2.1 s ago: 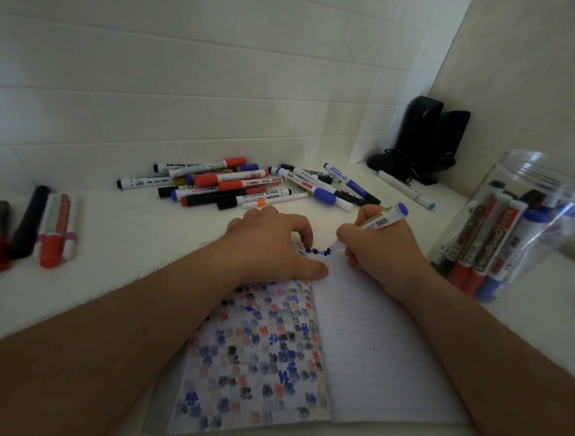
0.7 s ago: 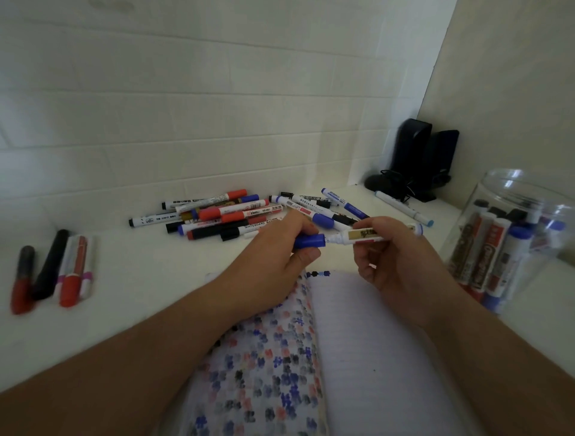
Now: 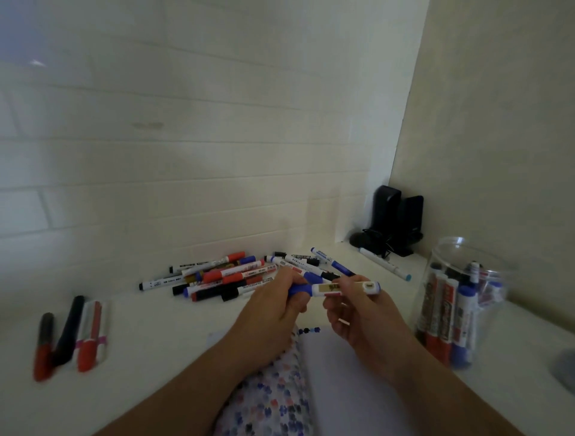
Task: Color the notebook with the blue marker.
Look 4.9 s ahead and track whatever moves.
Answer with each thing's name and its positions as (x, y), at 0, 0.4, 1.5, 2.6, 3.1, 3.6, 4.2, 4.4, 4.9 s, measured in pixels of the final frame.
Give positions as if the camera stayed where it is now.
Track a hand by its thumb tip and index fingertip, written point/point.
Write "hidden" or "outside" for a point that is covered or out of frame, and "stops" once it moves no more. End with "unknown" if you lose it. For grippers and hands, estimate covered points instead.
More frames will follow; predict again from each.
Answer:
blue marker with white and gold barrel: (334, 289) (332, 285) (540, 216) hidden (476, 318) stops
blue marker with white and gold barrel: (296, 270) (296, 270) (296, 270) (296, 270) (291, 266) (330, 293) (349, 305) (347, 305) (357, 303)
left hand: (306, 289)/(310, 291) (302, 288)/(306, 292) (330, 345)/(332, 319) (323, 338)/(329, 332) (320, 329)/(323, 328) (315, 307)/(317, 289) (332, 314)/(348, 301) (327, 309)/(330, 306) (326, 349)/(309, 328)
right hand: (338, 275)/(330, 287) (334, 275)/(322, 289) (574, 185)/(554, 177) (369, 269)/(373, 287) (303, 273)/(313, 271) (313, 307)/(301, 317) (326, 293)/(314, 294) (325, 293)/(314, 286) (329, 309)/(333, 310)

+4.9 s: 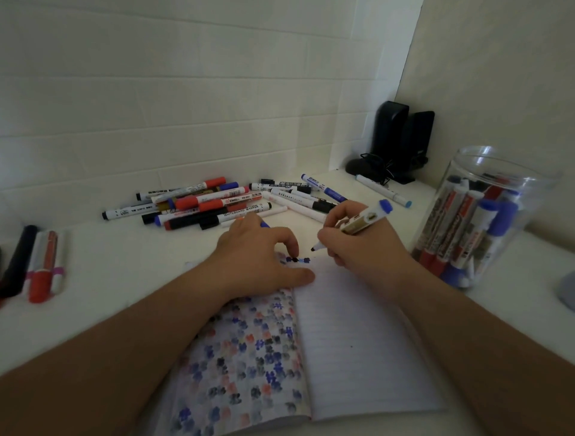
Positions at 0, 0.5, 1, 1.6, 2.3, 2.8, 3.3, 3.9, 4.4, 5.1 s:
blue marker with white and gold barrel: (353, 226) (350, 230) (348, 231) (347, 230) (347, 232) (349, 230) (337, 219) (321, 218) (316, 217) (132, 204)
left hand: (316, 274)/(298, 254) (315, 274)/(296, 254) (315, 275)/(296, 255) (314, 275)/(296, 255) (315, 275)/(296, 255) (313, 271)/(298, 247) (284, 238)/(279, 214) (293, 228)/(295, 214) (287, 222)/(295, 187) (145, 206)/(144, 170)
right hand: (320, 233)/(325, 234) (325, 242)/(338, 243) (323, 243)/(337, 241) (321, 242)/(337, 240) (322, 246)/(338, 244) (324, 242)/(338, 240) (356, 212)/(329, 214) (338, 205)/(334, 217) (334, 201)/(321, 216) (252, 304)/(250, 278)

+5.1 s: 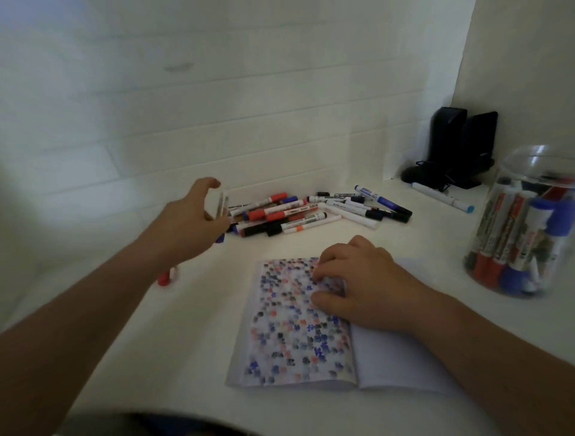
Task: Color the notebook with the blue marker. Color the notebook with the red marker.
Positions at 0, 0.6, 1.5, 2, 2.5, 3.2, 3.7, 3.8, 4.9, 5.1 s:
blue marker with white and gold barrel: (222, 216) hidden hidden (195, 248) stops
red marker with slim white barrel: (276, 209) (276, 209) (278, 202) (372, 174) (396, 229) (420, 216) (394, 230) stops
left hand: (230, 217)/(228, 191) (191, 255)/(186, 256) (254, 207)/(248, 205) (363, 199)/(366, 217) (375, 239)/(388, 222) (373, 258)/(352, 229) (365, 276)/(347, 255) stops
right hand: (310, 294)/(308, 275) (304, 298)/(304, 279) (304, 292)/(304, 279) (385, 221)/(382, 242) (370, 217)/(363, 234) (396, 209)/(391, 217) (371, 243)/(381, 245) stops

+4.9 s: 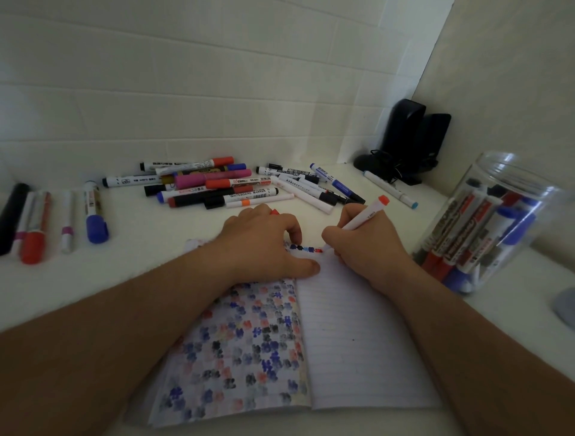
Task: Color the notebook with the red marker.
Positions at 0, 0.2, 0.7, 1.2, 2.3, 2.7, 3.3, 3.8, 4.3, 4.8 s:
red marker with slim white barrel: (357, 221) (359, 221) (357, 223) (357, 222) (344, 215) (344, 210) (361, 183) outside (550, 179) (547, 206)
left hand: (321, 266)/(300, 241) (320, 267)/(300, 242) (321, 266)/(300, 242) (322, 267)/(300, 243) (305, 221)/(307, 210) (308, 218)/(311, 212) (324, 220)/(325, 205) (321, 241)/(321, 210) (316, 239)/(318, 212) (314, 237)/(318, 211)
right hand: (326, 236)/(342, 236) (330, 234)/(342, 234) (326, 237)/(339, 238) (327, 237)/(342, 237) (346, 211)/(327, 211) (341, 201)/(325, 207) (335, 190)/(329, 197) outside (567, 174)/(554, 183) (548, 213)/(562, 217)

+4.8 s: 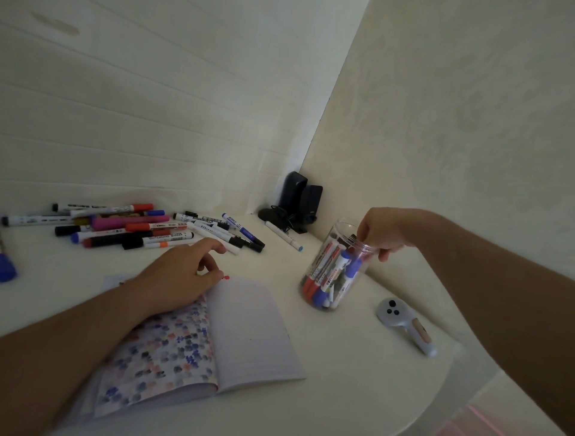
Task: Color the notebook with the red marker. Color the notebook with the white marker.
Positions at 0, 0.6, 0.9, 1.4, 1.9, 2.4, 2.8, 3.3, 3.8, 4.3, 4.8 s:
all-white marker: (217, 239) (217, 239) (209, 236) (227, 227) (260, 260) (258, 263) (282, 254) (265, 258) stops
left hand: (224, 271)/(227, 251) (220, 274)/(226, 266) (216, 267)/(221, 261) (232, 254)/(227, 245) (233, 266)/(232, 266) (238, 268)/(251, 255) (229, 292)/(223, 261) (229, 296)/(220, 276) stops
right hand: (359, 252)/(364, 254) (272, 223)/(274, 230) (229, 245)/(233, 246) (238, 248)/(231, 242) (232, 249)/(238, 261) (235, 250)/(233, 256) (253, 252)/(255, 256) (239, 268)/(250, 269) (241, 270)/(251, 268) stops

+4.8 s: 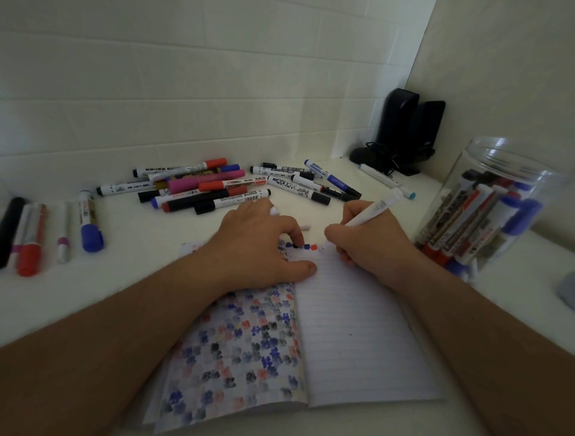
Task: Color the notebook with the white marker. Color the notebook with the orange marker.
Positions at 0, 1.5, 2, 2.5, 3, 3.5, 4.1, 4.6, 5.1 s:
all-white marker: (364, 216) (361, 215) (348, 208) (336, 210) (333, 207) (239, 145) (60, 226) (41, 230) (19, 235)
left hand: (317, 265)/(306, 240) (317, 266)/(302, 209) (293, 218)/(300, 211) (299, 218)/(303, 209) (290, 216)/(296, 198) (241, 193)/(239, 151) (95, 240)/(72, 248) (88, 221)/(78, 225) (268, 217)/(265, 220)
right hand: (329, 234)/(345, 233) (320, 233)/(335, 233) (365, 199)/(328, 204) (348, 201)/(341, 209) (333, 198)/(326, 205) (272, 244)/(272, 184) (266, 266)/(250, 237) (247, 298)/(246, 286) (265, 268)/(284, 296)

